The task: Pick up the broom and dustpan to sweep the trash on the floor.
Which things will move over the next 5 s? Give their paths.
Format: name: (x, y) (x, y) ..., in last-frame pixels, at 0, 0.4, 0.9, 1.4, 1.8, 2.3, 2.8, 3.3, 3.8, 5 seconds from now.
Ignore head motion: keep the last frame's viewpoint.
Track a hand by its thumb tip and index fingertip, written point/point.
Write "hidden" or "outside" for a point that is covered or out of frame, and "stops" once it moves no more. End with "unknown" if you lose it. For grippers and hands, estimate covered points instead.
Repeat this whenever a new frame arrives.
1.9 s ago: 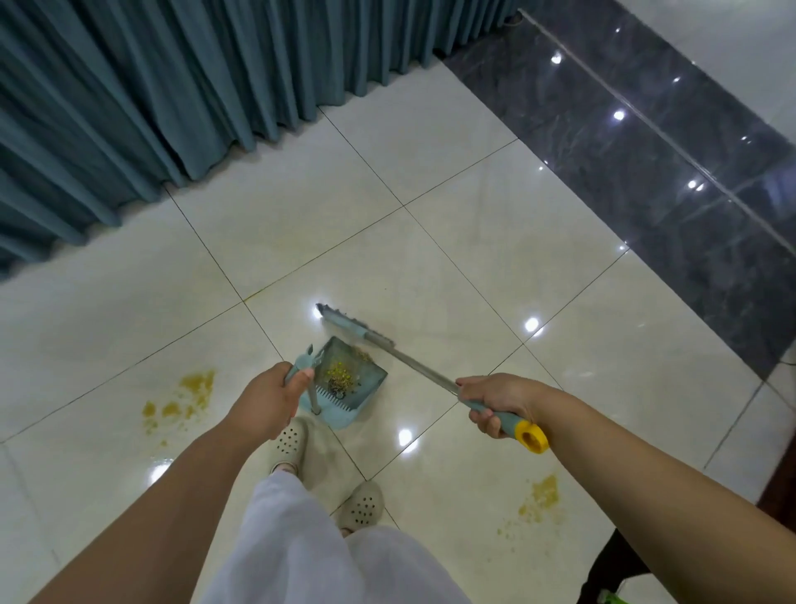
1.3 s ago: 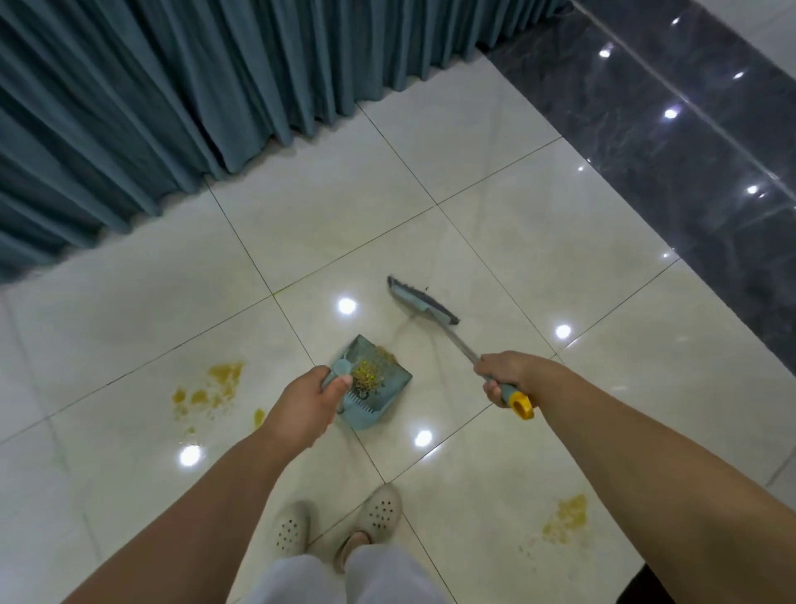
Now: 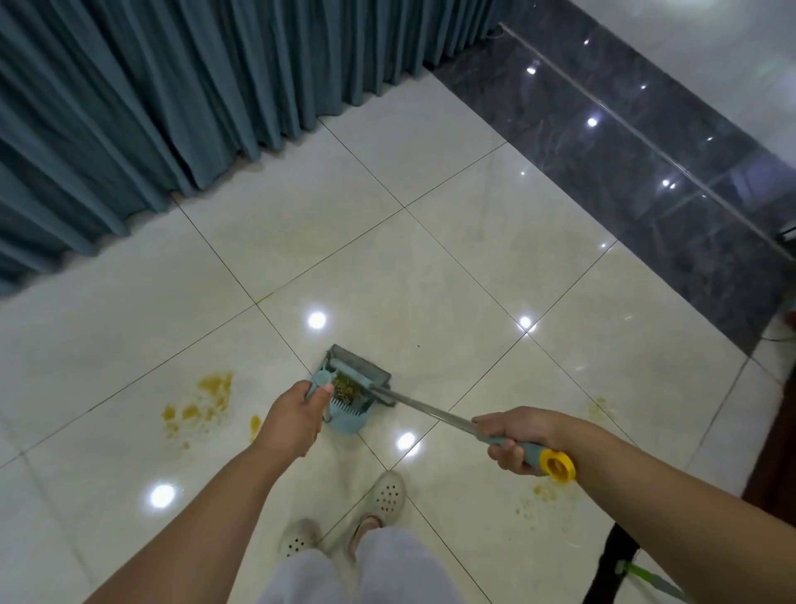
teal broom with yellow handle tip: (433, 411) (461, 380) (421, 442) (420, 407) (408, 454) (383, 453) (349, 473) (304, 457) (345, 558) outside
teal long-handled dustpan: (348, 391) (342, 410) (328, 423) (315, 444) (300, 457) (270, 489) (217, 526) (187, 551) (190, 565) outside
left hand: (328, 382)/(324, 407) (316, 410)/(311, 436) (300, 424)/(296, 448) (285, 456)/(280, 484) (272, 469)/(270, 495) (242, 496)/(236, 527) (194, 538)/(186, 571) (166, 570)/outside (186, 574)/outside outside
right hand: (484, 441)/(471, 437) (489, 413)/(493, 417) (462, 472)/(454, 470) (455, 439)/(449, 434) (462, 480)/(453, 468) (416, 486)/(415, 487) (389, 511)/(383, 499) (331, 496)/(335, 494) outside/(400, 582) outside

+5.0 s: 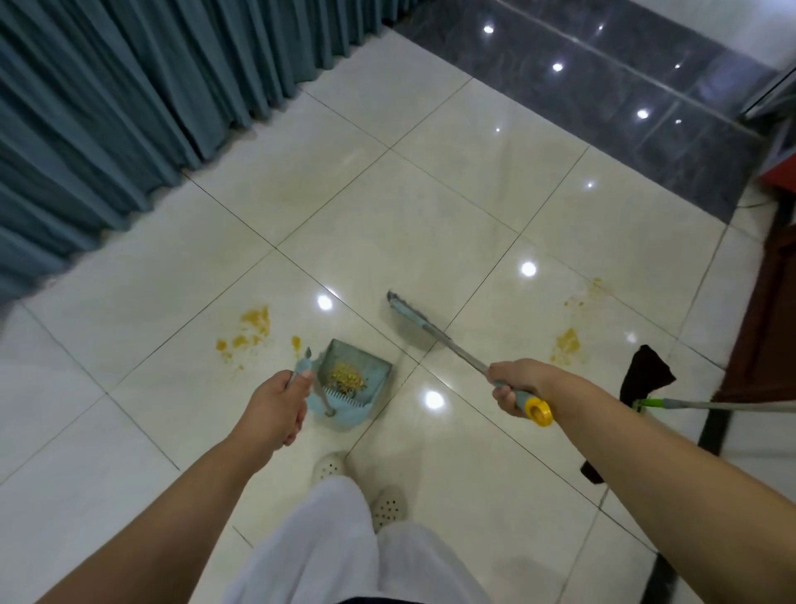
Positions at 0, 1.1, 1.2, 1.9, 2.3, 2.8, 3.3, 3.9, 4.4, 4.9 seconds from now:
teal broom with yellow handle tip: (460, 352) (358, 461) (357, 482) outside outside hidden hidden hidden hidden hidden
teal long-handled dustpan: (345, 384) (270, 445) (262, 461) outside outside outside outside outside outside outside
left hand: (307, 367)/(304, 397) (253, 442)/(260, 461) (246, 468)/(252, 482) (279, 583)/outside outside outside outside outside outside outside
right hand: (487, 380)/(490, 383) (385, 509)/(393, 523) (380, 535)/(385, 552) outside outside unknown

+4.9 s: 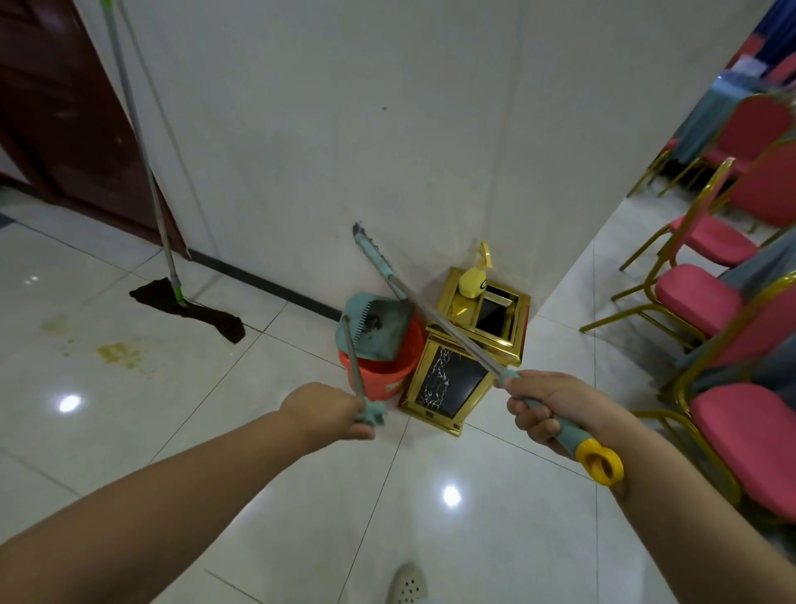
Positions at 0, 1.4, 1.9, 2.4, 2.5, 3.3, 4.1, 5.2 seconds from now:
teal broom with yellow handle tip: (458, 335) (249, 498) (249, 533) (256, 551) (257, 547) (268, 403) (316, 223) (294, 186)
teal long-handled dustpan: (373, 330) (219, 538) (237, 529) (231, 529) (231, 525) (244, 415) (290, 255) (274, 221)
left hand: (374, 429)/(358, 410) (258, 520)/(265, 560) (264, 523)/(281, 569) (291, 541)/(283, 553) (293, 540)/(290, 547) (292, 413)/(293, 417) (318, 245)/(327, 249) (305, 208)/(314, 211)
right hand: (500, 382)/(492, 383) (263, 505)/(253, 515) (244, 555)/(248, 567) (243, 581)/(251, 596) (240, 568)/(250, 584) (268, 398)/(253, 373) (318, 201)/(314, 185) (286, 155)/(286, 153)

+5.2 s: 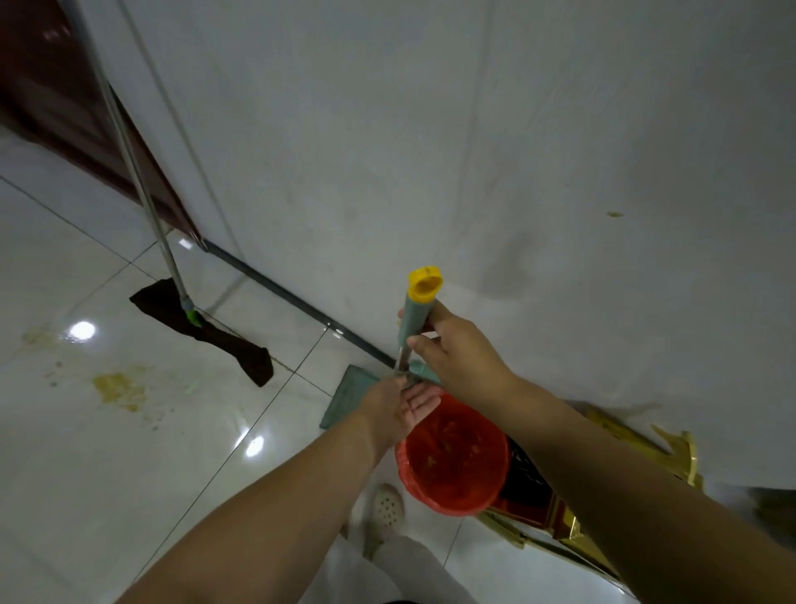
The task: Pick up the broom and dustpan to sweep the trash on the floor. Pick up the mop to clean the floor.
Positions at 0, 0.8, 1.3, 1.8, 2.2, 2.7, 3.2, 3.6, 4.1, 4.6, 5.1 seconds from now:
teal broom with yellow handle tip: (403, 357) (438, 366) stops
flat mop with green grip and brown cloth: (134, 174) (134, 174) (134, 174) (134, 174) (134, 174) (182, 119) (136, 121) (61, 144) (121, 280) (188, 347) (262, 425)
left hand: (412, 380)/(425, 378) (361, 365)/(368, 363) (179, 327)/(188, 322) outside outside outside outside outside outside outside outside
right hand: (408, 332)/(403, 313) (479, 357)/(484, 357) (296, 315)/(283, 313) (54, 140)/(24, 127) (41, 38)/(21, 22) outside outside outside outside outside outside

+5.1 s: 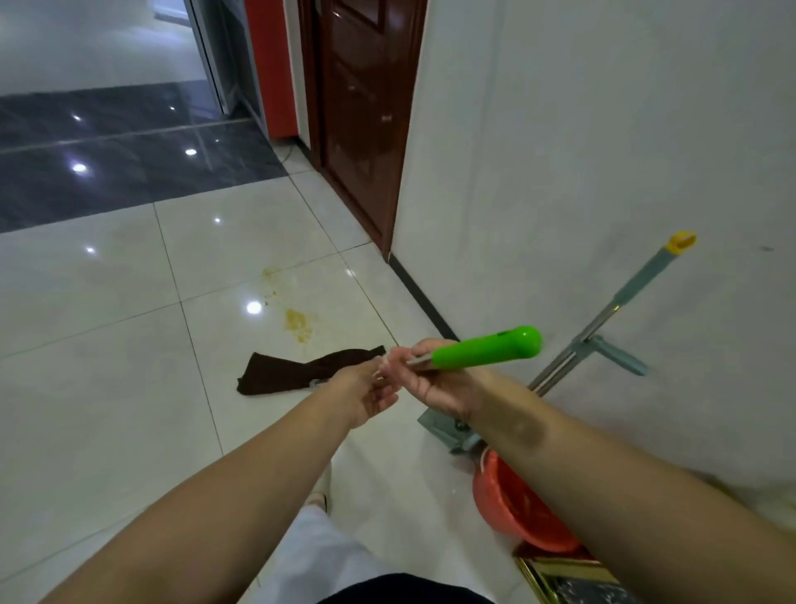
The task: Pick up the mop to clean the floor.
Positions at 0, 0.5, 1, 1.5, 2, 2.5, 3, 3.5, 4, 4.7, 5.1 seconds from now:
flat mop with green grip and brown cloth: (404, 365) (449, 443) (468, 502) (450, 456) (417, 403) (365, 375) (397, 412) (366, 375) (313, 312) (318, 295) (329, 296)
left hand: (385, 360)/(395, 366) (450, 461)/(460, 460) (477, 510)/(488, 516) (447, 448)/(458, 452) (407, 390)/(414, 393) (366, 360)/(377, 366) (395, 399)/(400, 413) (360, 363)/(360, 367) (304, 292)/(307, 294) (303, 270)/(308, 275) (313, 269)/(325, 275)
right hand: (403, 354)/(403, 349) (473, 473)/(457, 474) (531, 570)/(559, 597) (488, 476)/(512, 496) (437, 400)/(450, 407) (365, 371)/(370, 374) (399, 419)/(407, 424) (350, 367)/(361, 371) (286, 285)/(288, 281) (289, 258)/(286, 250) (307, 256)/(298, 247)

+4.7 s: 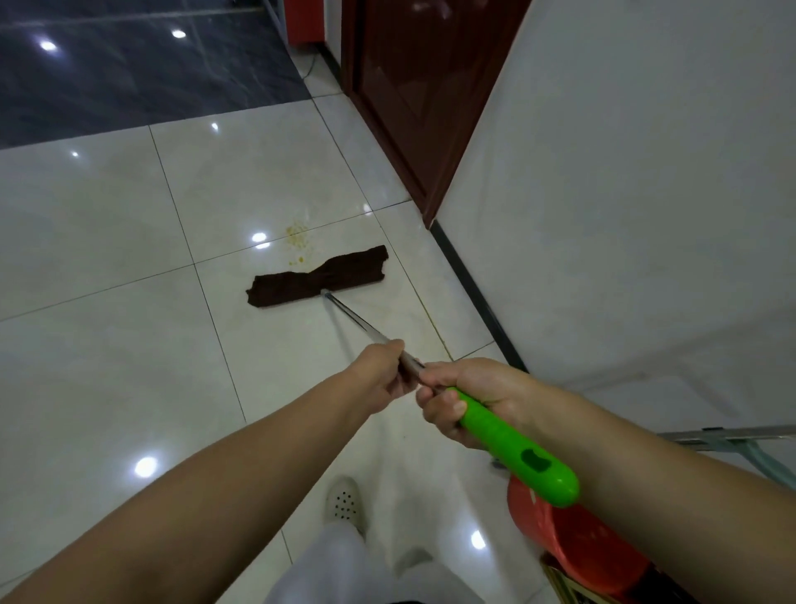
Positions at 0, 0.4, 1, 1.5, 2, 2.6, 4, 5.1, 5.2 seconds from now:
flat mop with green grip and brown cloth: (408, 362) (426, 360) (410, 235) (475, 230) (477, 209) (371, 120) (395, 156) (450, 172) (448, 173)
left hand: (401, 345)/(412, 359) (417, 349)/(433, 359) (393, 235)/(407, 237) (448, 233)/(464, 236) (447, 210)/(461, 213) (358, 130)/(359, 145) (371, 166)/(381, 173) (412, 199)/(421, 196) (412, 198)/(421, 196)
right hand: (416, 383)/(419, 382) (448, 391)/(434, 374) (424, 247)/(424, 236) (495, 227)/(488, 217) (511, 202)/(480, 197) (381, 91)/(366, 98) (423, 138)/(404, 135) (492, 142)/(484, 129) (494, 145)/(481, 143)

